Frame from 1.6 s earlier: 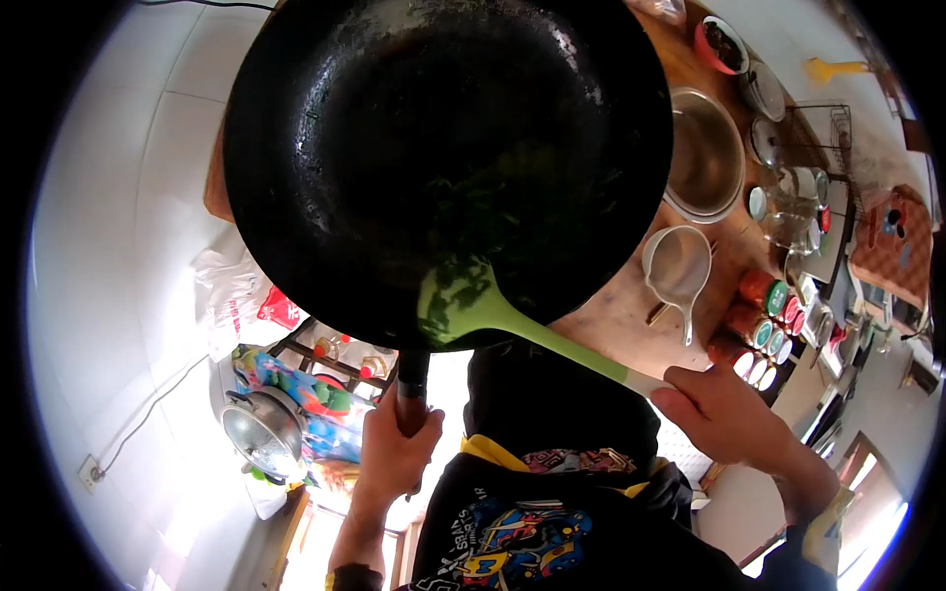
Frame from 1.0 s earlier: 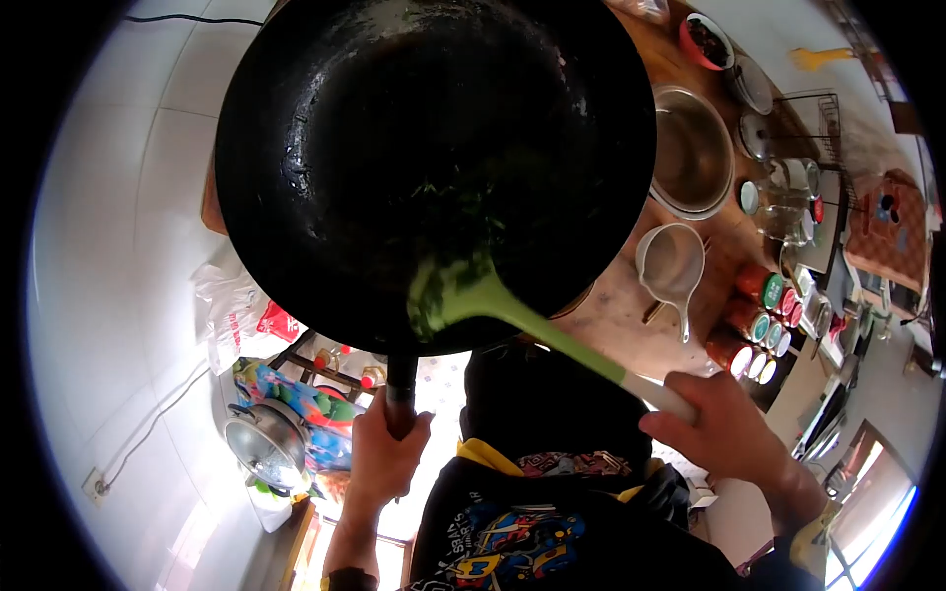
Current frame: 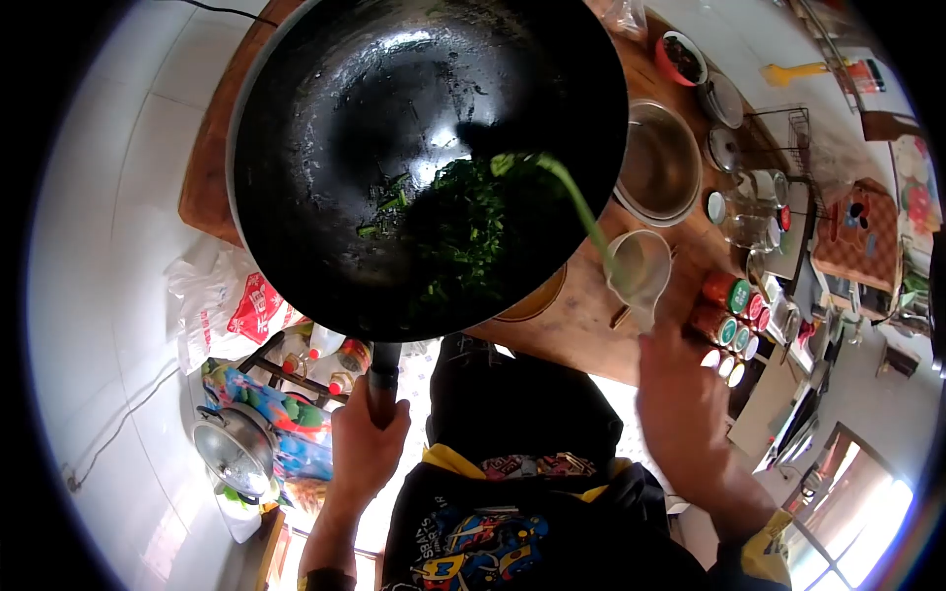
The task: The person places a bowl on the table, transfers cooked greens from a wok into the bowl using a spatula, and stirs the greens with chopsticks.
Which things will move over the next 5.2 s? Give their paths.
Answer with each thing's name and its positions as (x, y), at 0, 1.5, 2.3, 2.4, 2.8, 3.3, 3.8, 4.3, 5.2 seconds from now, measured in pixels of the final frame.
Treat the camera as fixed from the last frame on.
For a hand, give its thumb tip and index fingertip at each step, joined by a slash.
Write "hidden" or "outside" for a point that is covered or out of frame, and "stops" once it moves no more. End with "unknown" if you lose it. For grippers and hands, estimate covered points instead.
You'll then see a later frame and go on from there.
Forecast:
black wok: (426, 155) (446, 168) (450, 201) (450, 199) (450, 197) (450, 207) (455, 206) (457, 207) (470, 213)
green spatula: (581, 210) (521, 251) (536, 292) (537, 293) (533, 299) (557, 292) (568, 304) (580, 321) (560, 318)
left hand: (404, 405)/(385, 401) (405, 379)/(388, 375) (421, 390)/(408, 391) (419, 389)/(406, 390) (420, 389)/(406, 394) (409, 398)/(395, 401) (410, 399)/(398, 404) stops
right hand: (638, 348)/(659, 341) (583, 341)/(586, 324) (573, 363)/(579, 333) (573, 363)/(581, 333) (568, 358)/(573, 330) (579, 347)/(585, 323) (585, 368)/(594, 343) (600, 392)/(611, 365) (580, 385)/(589, 360)

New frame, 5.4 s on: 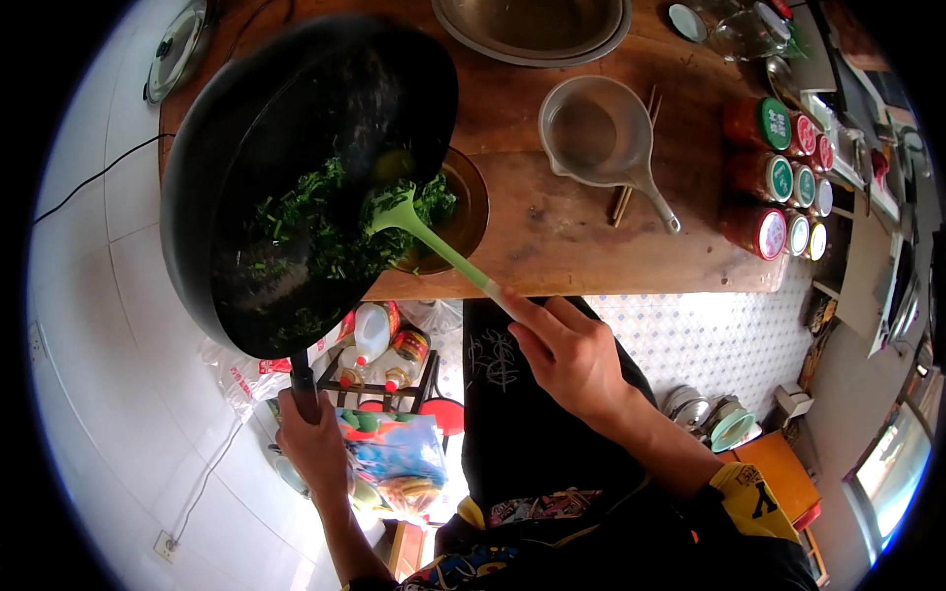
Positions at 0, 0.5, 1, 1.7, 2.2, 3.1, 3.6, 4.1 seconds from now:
black wok: (307, 182) (308, 177) (306, 173) (301, 167) (295, 160) (297, 162) (307, 173) (289, 175)
green spatula: (439, 247) (453, 255) (401, 226) (420, 235) (475, 238) (401, 173) (367, 205) (360, 248)
left hand: (320, 394)/(311, 407) (314, 391)/(304, 401) (313, 390)/(302, 401) (313, 384)/(303, 395) (308, 377)/(295, 388) (313, 384)/(303, 395) (332, 398)/(318, 406) (327, 403)/(313, 415)
right hand: (521, 330)/(513, 290) (539, 350)/(532, 310) (480, 301)/(467, 260) (511, 312)/(493, 274) (553, 334)/(549, 291) (477, 273)/(472, 227) (452, 311)/(454, 284) (458, 340)/(452, 308)

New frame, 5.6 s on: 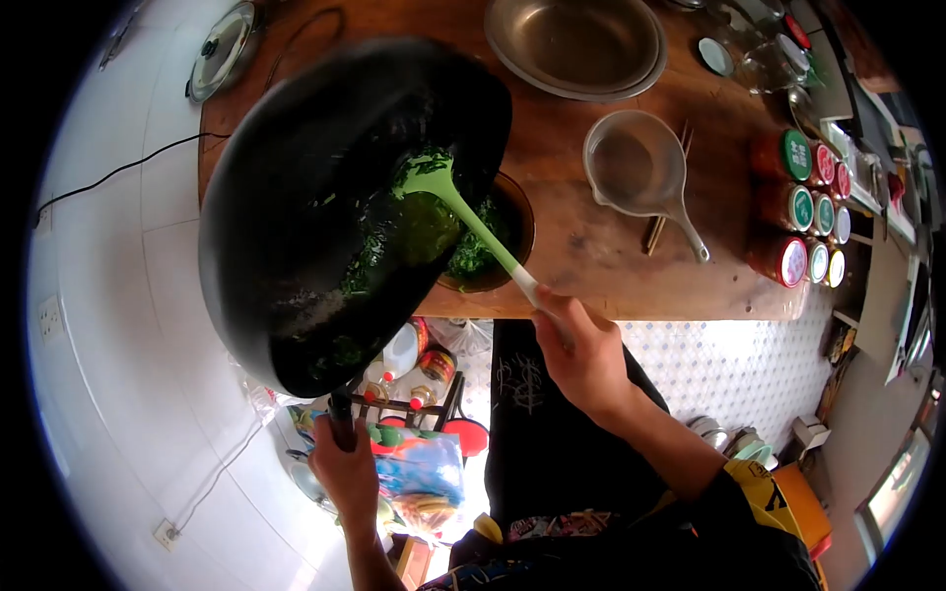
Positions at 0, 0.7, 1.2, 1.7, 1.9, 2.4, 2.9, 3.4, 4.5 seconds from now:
black wok: (350, 210) (374, 203) (352, 191) (353, 181) (355, 184) (351, 182) (325, 181) (299, 220) (291, 198)
green spatula: (479, 229) (477, 283) (515, 236) (499, 279) (486, 263) (502, 280) (502, 269) (517, 296) (508, 283)
left hand: (360, 424)/(347, 436) (361, 416)/(345, 422) (367, 424)/(354, 436) (363, 412)/(347, 427) (359, 414)/(344, 427) (355, 410)/(338, 422) (353, 403)/(338, 415) (341, 403)/(326, 413) (339, 402)/(325, 412)
right hand: (541, 319)/(543, 292) (547, 352)/(548, 325) (557, 332)/(560, 306) (566, 361)/(560, 335) (556, 344)/(547, 316) (570, 357)/(567, 336) (562, 346)/(559, 323) (600, 368)/(596, 344) (586, 358)/(578, 334)

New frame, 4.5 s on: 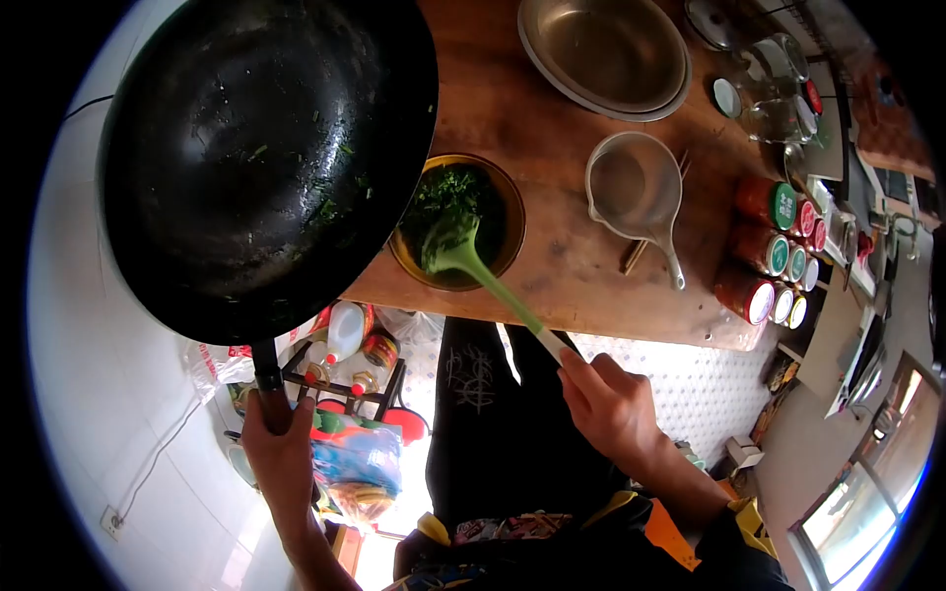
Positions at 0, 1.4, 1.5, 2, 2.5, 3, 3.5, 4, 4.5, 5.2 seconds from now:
black wok: (269, 160) (190, 175) (199, 171) (236, 148) (259, 149) (275, 151) (287, 157) (283, 153) (280, 152) (272, 147)
green spatula: (500, 291) (210, 111) (195, 120) (190, 143) (209, 161) (292, 163) (323, 150) (316, 146) (307, 153) (243, 170)
left hand: (301, 403)/(285, 413) (237, 357)/(232, 360) (238, 344)/(239, 346) (256, 307)/(258, 314) (267, 308)/(263, 317) (272, 305)/(264, 312) (271, 308)/(265, 313) (265, 300)/(261, 308) (265, 300)/(263, 306) (258, 292)/(257, 300)
right hand: (571, 377)/(568, 353) (260, 164)/(278, 147) (227, 153)/(243, 125) (209, 173)/(211, 164) (231, 175)/(241, 157) (315, 125)/(322, 122) (343, 77)/(329, 81) (327, 79)/(321, 80) (317, 95)/(306, 95) (260, 128)/(256, 123)

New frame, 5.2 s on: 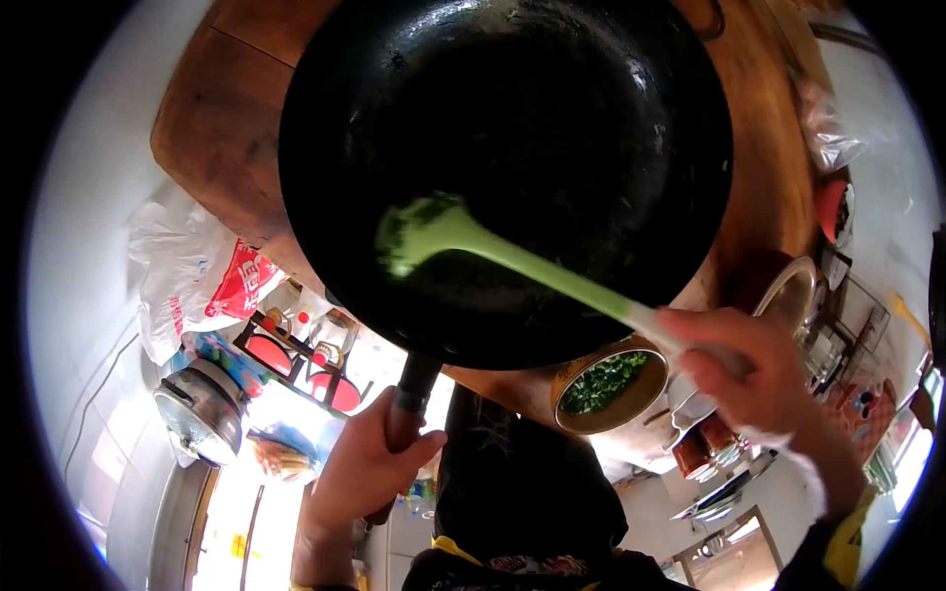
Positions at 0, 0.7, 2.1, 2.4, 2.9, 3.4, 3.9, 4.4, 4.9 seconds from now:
black wok: (506, 170) (515, 153) hidden (870, 530) hidden hidden (803, 581) (815, 561) outside
green spatula: (520, 262) (537, 212) (771, 569) (743, 572) (748, 575) (794, 553) hidden outside outside
left hand: (442, 437)/(416, 428) (445, 423)/(435, 420) outside outside outside outside outside outside outside
right hand: (684, 363)/(667, 315) (673, 326)/(663, 285) outside outside outside outside unknown

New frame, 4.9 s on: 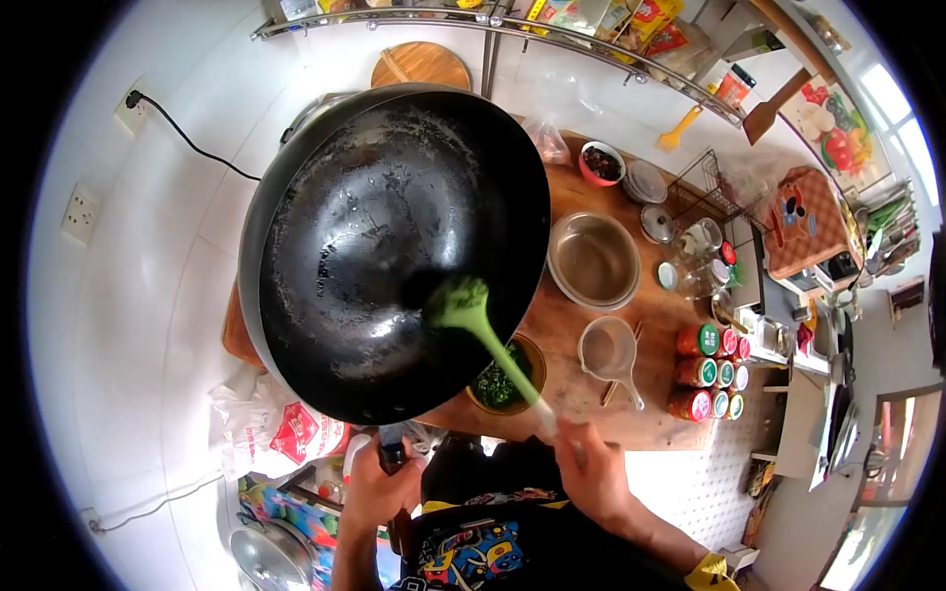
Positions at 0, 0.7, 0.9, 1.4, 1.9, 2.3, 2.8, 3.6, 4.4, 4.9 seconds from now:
black wok: (393, 253) (390, 258) (386, 244) (408, 244) (467, 278) (457, 289) (440, 303) (456, 316) (457, 329) (469, 335)
green spatula: (498, 352) (490, 342) (485, 354) (527, 376) (551, 359) (564, 349) (540, 375) (531, 376) (557, 377) (543, 410)
left hand: (421, 463)/(409, 463) (410, 464)/(397, 463) (407, 455)/(392, 452) (420, 450)/(408, 443) (510, 447)/(500, 446) (506, 447)/(496, 450) (483, 454)/(475, 456) (469, 462)/(463, 460) (469, 466)/(459, 463) (491, 473)/(481, 474)
right hand: (562, 436)/(568, 416) (563, 428)/(568, 408) (559, 434)/(561, 417) (612, 439)/(612, 418) (576, 437)/(584, 415) (594, 411)/(594, 393) (593, 427)/(587, 409) (563, 433)/(565, 414) (586, 426)/(588, 409) (576, 459)/(575, 450)

